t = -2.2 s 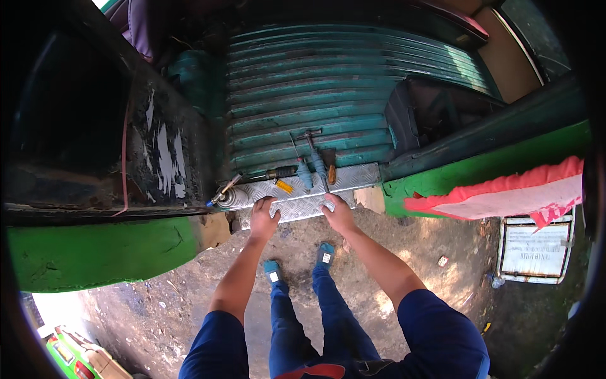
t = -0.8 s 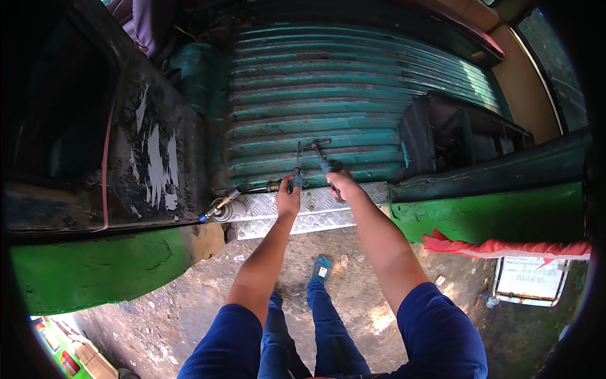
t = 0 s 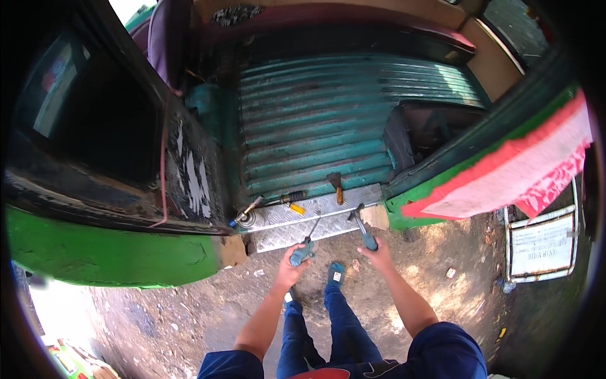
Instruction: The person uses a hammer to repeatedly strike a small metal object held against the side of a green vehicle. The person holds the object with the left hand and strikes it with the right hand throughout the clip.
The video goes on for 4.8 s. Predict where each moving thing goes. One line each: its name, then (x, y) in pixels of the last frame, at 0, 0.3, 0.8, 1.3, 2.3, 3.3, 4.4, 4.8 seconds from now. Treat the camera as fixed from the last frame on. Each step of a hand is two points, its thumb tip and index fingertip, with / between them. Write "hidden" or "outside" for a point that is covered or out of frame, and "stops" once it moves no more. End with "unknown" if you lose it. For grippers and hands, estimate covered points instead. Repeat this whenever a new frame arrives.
hammer with blue-wrapped handle: (365, 234) (382, 261) (446, 305) (484, 310) (490, 271) (477, 262) (473, 258) (474, 259)
chisel with blue-wrapped handle: (303, 251) (297, 261) (372, 293) (455, 276) (442, 248) (436, 242) (439, 230) (438, 230)
left hand: (310, 261)/(303, 245) (310, 264)/(303, 249) (374, 289)/(372, 278) (452, 277)/(454, 264) (436, 251)/(438, 239) (434, 246)/(432, 234) (441, 232)/(436, 223) (439, 232)/(435, 223)
right hand: (362, 249)/(369, 245) (380, 275)/(385, 270) (431, 308)/(435, 303) (470, 313)/(471, 309) (478, 281)/(480, 273) (468, 273)/(468, 263) (463, 264)/(464, 254) (463, 267)/(462, 260)

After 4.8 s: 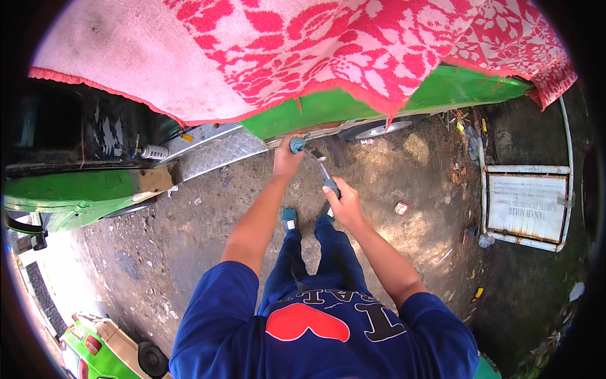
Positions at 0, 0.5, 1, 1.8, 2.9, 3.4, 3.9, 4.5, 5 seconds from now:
hammer with blue-wrapped handle: (328, 179) (327, 190) (315, 187) (334, 196) (320, 180) (309, 165) (306, 164) (327, 178) (331, 182)
chisel with blue-wrapped handle: (296, 144) (293, 148) (295, 152) (286, 167) (279, 145) (280, 138) (276, 137) (280, 172) (257, 147)
left hand: (308, 148)/(301, 137) (306, 150)/(296, 139) (304, 156)/(296, 144) (288, 172)/(290, 157) (286, 152)/(281, 140) (289, 144)/(282, 132) (284, 147)/(278, 134) (282, 177)/(284, 162) (268, 152)/(261, 140)
right hand: (325, 191)/(329, 182) (324, 198)/(327, 187) (316, 198)/(318, 189) (330, 206)/(333, 197) (317, 192)/(321, 179) (304, 174)/(306, 164) (302, 173)/(306, 162) (325, 189)/(327, 180) (328, 191)/(331, 183)

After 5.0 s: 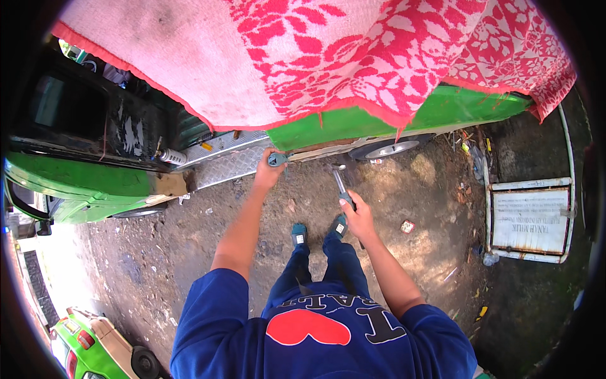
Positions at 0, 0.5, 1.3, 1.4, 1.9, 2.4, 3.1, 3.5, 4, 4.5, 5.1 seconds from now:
hammer with blue-wrapped handle: (344, 193) (315, 176) (341, 186) (344, 191) (345, 195) (339, 201) (330, 207) (334, 207) (343, 206) (338, 196) (348, 188)
chisel with blue-wrapped handle: (276, 159) (281, 157) (280, 161) (284, 166) (294, 181) (302, 179) (303, 176) (304, 174) (314, 178) (320, 162) (323, 160)
left hand: (285, 164)/(279, 152) (291, 162)/(285, 150) (290, 166)/(286, 152) (291, 172)/(289, 157) (291, 185)/(297, 169) (297, 184)/(303, 170) (303, 178)/(304, 168) (302, 176)/(305, 165) (309, 183)/(316, 172) (319, 168)/(318, 158) (321, 167)/(319, 155)
right hand: (341, 202)/(343, 194) (315, 188)/(319, 169) (340, 194)/(342, 181) (341, 198)/(344, 185) (344, 202)/(346, 189) (337, 210)/(340, 197) (329, 215)/(331, 202) (331, 215)/(333, 202) (342, 214)/(343, 200) (343, 202)/(345, 192) (352, 191)/(350, 182)

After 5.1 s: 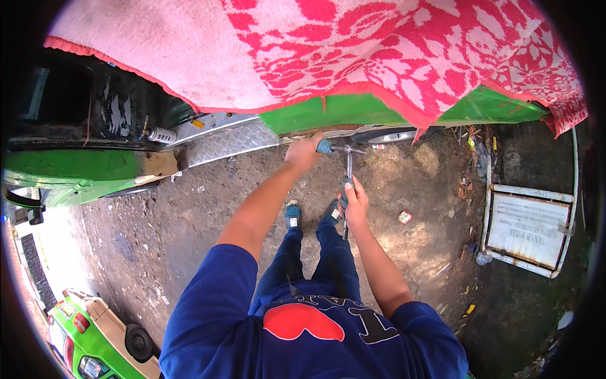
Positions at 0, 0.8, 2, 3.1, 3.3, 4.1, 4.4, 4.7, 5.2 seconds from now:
hammer with blue-wrapped handle: (348, 179) (357, 184) (339, 194) (330, 199) (316, 199) (324, 193) (333, 187) (346, 191) (344, 195)
chisel with blue-wrapped handle: (322, 146) (319, 160) (310, 154) (299, 163) (295, 161) (302, 156) (307, 147) (314, 158) (316, 160)
left hand: (320, 152)/(318, 140) (314, 166)/(317, 153) (307, 160)/(309, 147) (297, 166)/(302, 154) (296, 164)/(300, 152) (304, 159)/(306, 148) (307, 153)/(306, 140) (309, 162)/(312, 148) (309, 164)/(315, 151)
right hand: (352, 184)/(350, 173) (356, 191)/(355, 180) (333, 200)/(336, 186) (325, 208)/(329, 192) (317, 208)/(319, 193) (323, 200)/(328, 187) (329, 193)/(334, 182) (341, 198)/(344, 185) (340, 202)/(343, 189)

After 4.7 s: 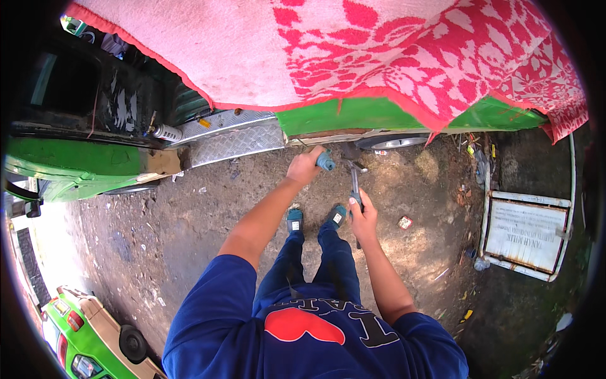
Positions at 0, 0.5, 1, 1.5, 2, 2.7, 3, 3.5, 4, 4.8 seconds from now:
hammer with blue-wrapped handle: (355, 192) (353, 197) (349, 190) (366, 187) (342, 187) (322, 199) (324, 197) (319, 197) (340, 196) (340, 192)
chisel with blue-wrapped handle: (323, 160) (324, 163) (328, 153) (330, 161) (307, 154) (298, 171) (297, 163) (303, 162) (301, 169) (301, 163)
left hand: (318, 164)/(321, 150) (318, 166)/(324, 153) (321, 160)/(324, 147) (323, 164)/(327, 153) (307, 160)/(309, 145) (306, 169)/(304, 158) (301, 165)/(299, 155) (306, 168)/(306, 154) (299, 171)/(302, 157) (299, 166)/(303, 153)
right hand: (350, 199)/(353, 187) (348, 203)/(351, 191) (348, 195)/(347, 186) (365, 192)/(362, 183) (340, 196)/(343, 185) (321, 207)/(323, 193) (321, 208)/(323, 193) (318, 205)/(321, 195) (336, 204)/(337, 194) (336, 202)/(336, 193)

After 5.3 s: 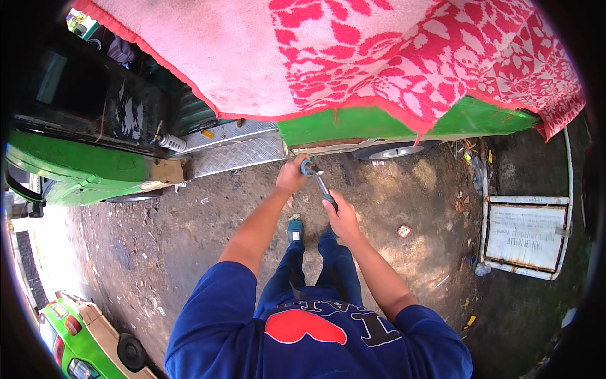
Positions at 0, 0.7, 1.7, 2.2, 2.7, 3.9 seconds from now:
hammer with blue-wrapped handle: (326, 194) (330, 192) (346, 201) (339, 204) (337, 204) (321, 198)
chisel with blue-wrapped handle: (306, 166) (302, 161) (304, 177) (306, 171) (306, 180) (299, 172)
right hand: (325, 204)/(329, 192) (328, 201)/(333, 192) (343, 209)/(345, 198) (335, 213)/(339, 201) (334, 211)/(338, 202) (321, 208)/(324, 198)

